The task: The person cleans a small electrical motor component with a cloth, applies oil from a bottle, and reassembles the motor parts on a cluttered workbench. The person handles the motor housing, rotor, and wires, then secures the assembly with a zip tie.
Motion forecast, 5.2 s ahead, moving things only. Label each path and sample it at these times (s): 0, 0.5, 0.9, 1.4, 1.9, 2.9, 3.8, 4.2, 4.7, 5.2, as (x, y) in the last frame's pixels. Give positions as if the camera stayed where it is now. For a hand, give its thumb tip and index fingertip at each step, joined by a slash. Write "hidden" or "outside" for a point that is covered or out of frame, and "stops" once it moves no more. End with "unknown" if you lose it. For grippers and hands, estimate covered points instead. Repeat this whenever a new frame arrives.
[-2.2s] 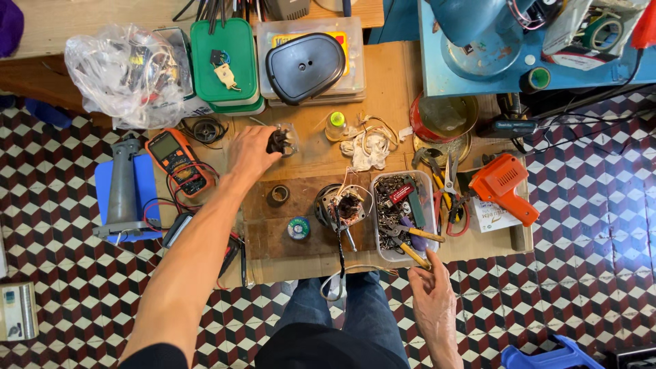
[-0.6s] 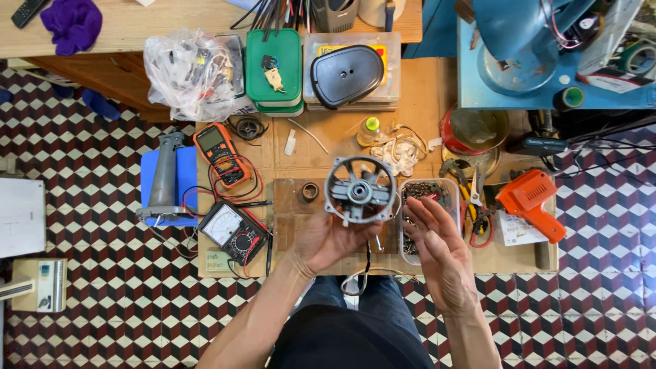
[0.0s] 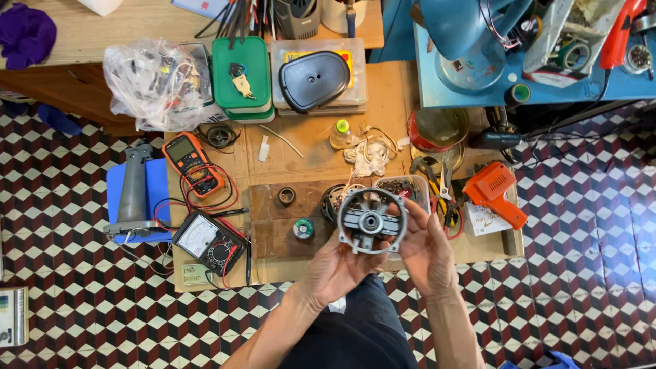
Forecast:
round metal motor end housing: (371, 221) (298, 153) (311, 150) (325, 147) stops
oil bottle with green cap: (340, 134) (340, 134) (355, 124) (361, 155) (357, 160) stops
left hand: (342, 221)/(372, 220) (279, 156)/(295, 151) (296, 148)/(314, 144) (303, 143)/(320, 143) (304, 141)/(321, 142) (305, 146)/(321, 146) (306, 145)/(322, 146) (306, 144)/(322, 145) stops
right hand: (435, 219)/(406, 205) (342, 150)/(352, 123) (347, 134)/(354, 121) (356, 163)/(366, 163) (353, 166)/(366, 167) stops

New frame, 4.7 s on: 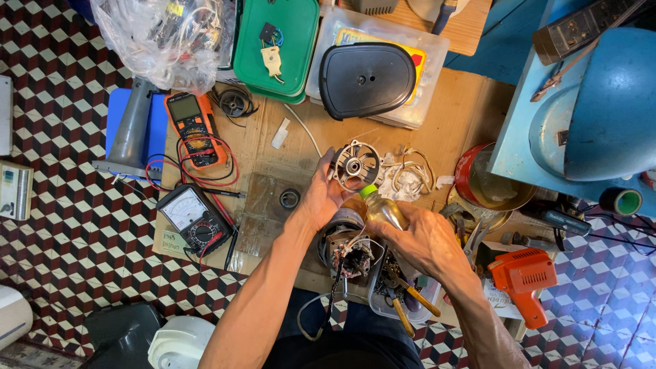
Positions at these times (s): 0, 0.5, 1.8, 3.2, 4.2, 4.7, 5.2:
round metal motor end housing: (356, 166) (355, 166) (285, 217) (334, 163) (340, 174) (346, 167) (346, 167)
oil bottle with green cap: (382, 210) (382, 209) (360, 316) (446, 167) (456, 122) stops
left hand: (330, 152)/(351, 154) (329, 152)/(350, 154) (252, 206)/(276, 204) (319, 152)/(332, 150) (333, 149)/(331, 147) (308, 153)/(307, 141) (346, 180)/(351, 165)
right hand: (372, 225)/(393, 212) (372, 223)/(395, 215) (337, 332)/(366, 314) (429, 165)/(466, 151) (454, 185)/(455, 175) (416, 198)/(428, 192) (426, 200)/(434, 197)

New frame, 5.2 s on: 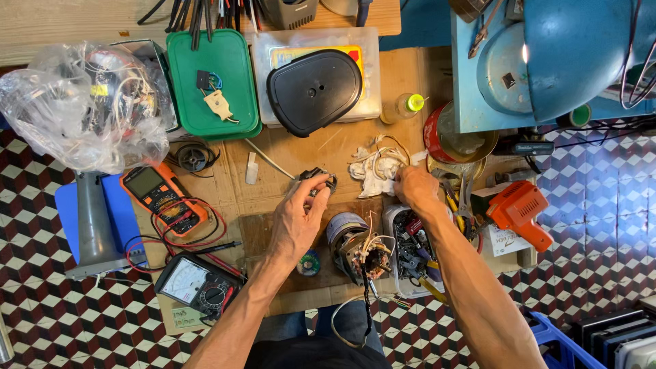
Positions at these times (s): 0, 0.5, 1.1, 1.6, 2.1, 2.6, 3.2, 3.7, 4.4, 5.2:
small white cloth piece: (390, 183) (427, 218) (455, 247) (455, 263) (412, 251) (364, 243) (362, 242) (367, 238) stops
motor stator with windings and shaft: (358, 249) (358, 249) (358, 249) (358, 249) (358, 249) (343, 248) (345, 244) (345, 250) (349, 247) (349, 244)
left hand: (326, 195)/(324, 179) (395, 219)/(397, 202) (451, 265)/(452, 254) (452, 287)/(448, 271) (348, 307)/(339, 290) (332, 258)/(336, 248) (336, 255)/(339, 250) (321, 264)/(314, 254) (333, 273)/(326, 257) (327, 272)/(323, 256)
right hand: (394, 184)/(400, 179) (452, 225)/(447, 220) (493, 265)/(479, 244) (485, 278)/(471, 264) (425, 269)/(415, 258) (366, 261)/(369, 251) (371, 268)/(371, 262) (374, 263)/(377, 260) (364, 258)/(368, 257) (384, 271)/(373, 268)

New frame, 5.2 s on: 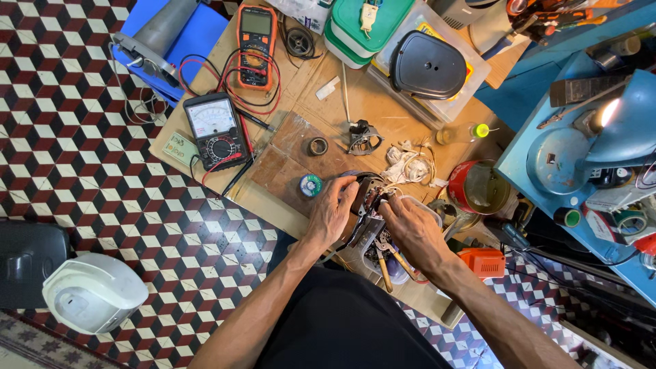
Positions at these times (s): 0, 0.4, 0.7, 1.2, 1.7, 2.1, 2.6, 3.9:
round metal motor end housing: (362, 138) (362, 138) (363, 136) (372, 130) (370, 127) (373, 133) stops
oil bottle with green cap: (461, 134) (461, 134) (461, 134) (464, 132) (419, 266) (374, 268) (360, 262) (361, 254)
small white cloth piece: (384, 200) (392, 200) (433, 197) (428, 194) stops
left hand: (354, 186)/(352, 180) (347, 158)/(345, 154) (361, 138)/(356, 119) (372, 118)/(371, 110) (368, 133)/(366, 117) (325, 155)/(315, 130) (315, 156)/(310, 133) (316, 152)/(312, 131)
right hand: (392, 222)/(387, 212) (395, 222)/(395, 208) (438, 200)/(441, 191) (460, 120)/(476, 116) (418, 257)/(429, 239) (375, 263)/(388, 253) (361, 253)/(374, 250) (360, 245)/(363, 251)

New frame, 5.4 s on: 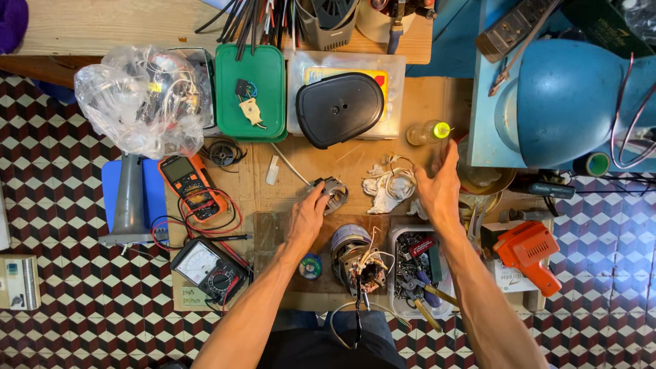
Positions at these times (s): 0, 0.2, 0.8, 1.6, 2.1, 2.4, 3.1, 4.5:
round metal motor end housing: (330, 194) (330, 196) (458, 342) (466, 315) (477, 350) outside outside outside
left hand: (325, 197)/(322, 184) (315, 188)/(314, 179) (443, 305)/(450, 290) (346, 284)/(349, 243) (353, 348)/(369, 316) (372, 367)/(369, 316) outside (345, 341)/(334, 314)
right hand: (416, 165)/(452, 137) (434, 227)/(465, 206) (497, 337)/(444, 304) (491, 327)/(465, 296) (505, 360)/(482, 327) outside/(500, 362) outside outside

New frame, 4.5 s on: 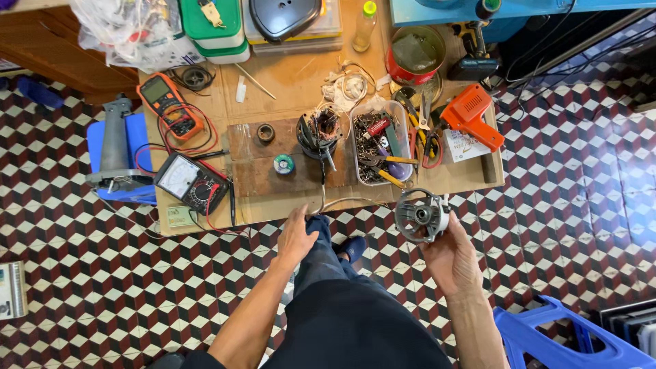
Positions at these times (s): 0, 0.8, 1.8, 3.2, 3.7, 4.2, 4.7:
round metal motor end housing: (421, 215) (448, 238) (434, 235) (414, 228) (412, 242) (412, 233) (393, 228)
gray motor power cable: (346, 200) (348, 192) (425, 160) (416, 194) (424, 216) (400, 242) (378, 243)
left hand: (317, 230)/(304, 205) (370, 195)/(371, 202) (427, 226)/(426, 220) (407, 230)/(396, 202) (400, 254)/(413, 214) (388, 261)/(386, 228) (328, 285)/(328, 277)
right hand: (453, 218)/(442, 209) (476, 245)/(467, 230) (438, 239)/(450, 216) (413, 243)/(431, 214) (422, 249)/(421, 220) (433, 244)/(431, 213) (413, 216)/(403, 217)

